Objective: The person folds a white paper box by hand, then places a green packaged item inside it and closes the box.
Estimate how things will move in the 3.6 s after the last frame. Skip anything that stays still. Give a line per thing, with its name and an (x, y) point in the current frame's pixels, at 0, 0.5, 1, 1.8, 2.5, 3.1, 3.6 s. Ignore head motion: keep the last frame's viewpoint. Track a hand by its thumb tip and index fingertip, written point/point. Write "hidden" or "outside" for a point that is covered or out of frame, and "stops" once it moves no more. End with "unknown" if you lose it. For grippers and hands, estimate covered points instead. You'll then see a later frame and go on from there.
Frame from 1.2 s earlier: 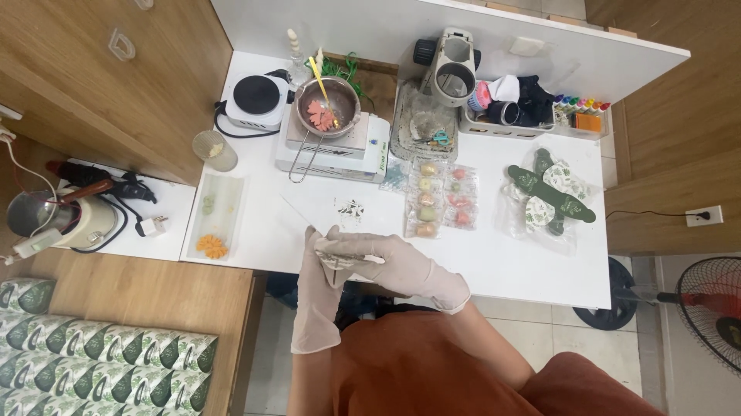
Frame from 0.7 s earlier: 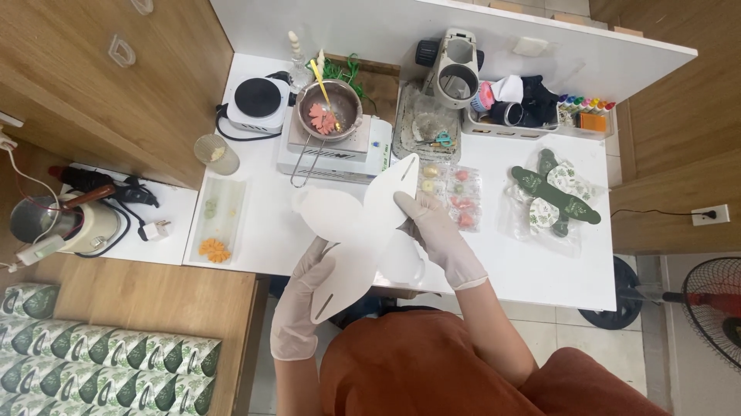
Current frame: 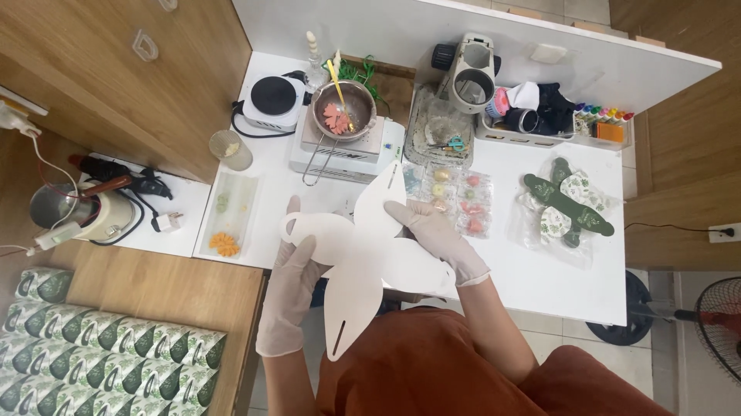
white petal-shaped paper box blank: (364, 251) (364, 254) (361, 256) (361, 256) (359, 253) (322, 225) (357, 247)
left hand: (312, 238)/(298, 203) (317, 237)/(303, 204) (304, 227)/(286, 196) (257, 232)/(292, 206) (269, 234)/(291, 209) (260, 242)/(221, 244) (352, 237)/(334, 206)
right hand: (390, 207)/(389, 223) (386, 214)/(387, 232) (384, 214)/(394, 238) (381, 207)/(383, 226) (376, 205)/(379, 226) (372, 204)/(362, 186) (364, 227)/(347, 211)

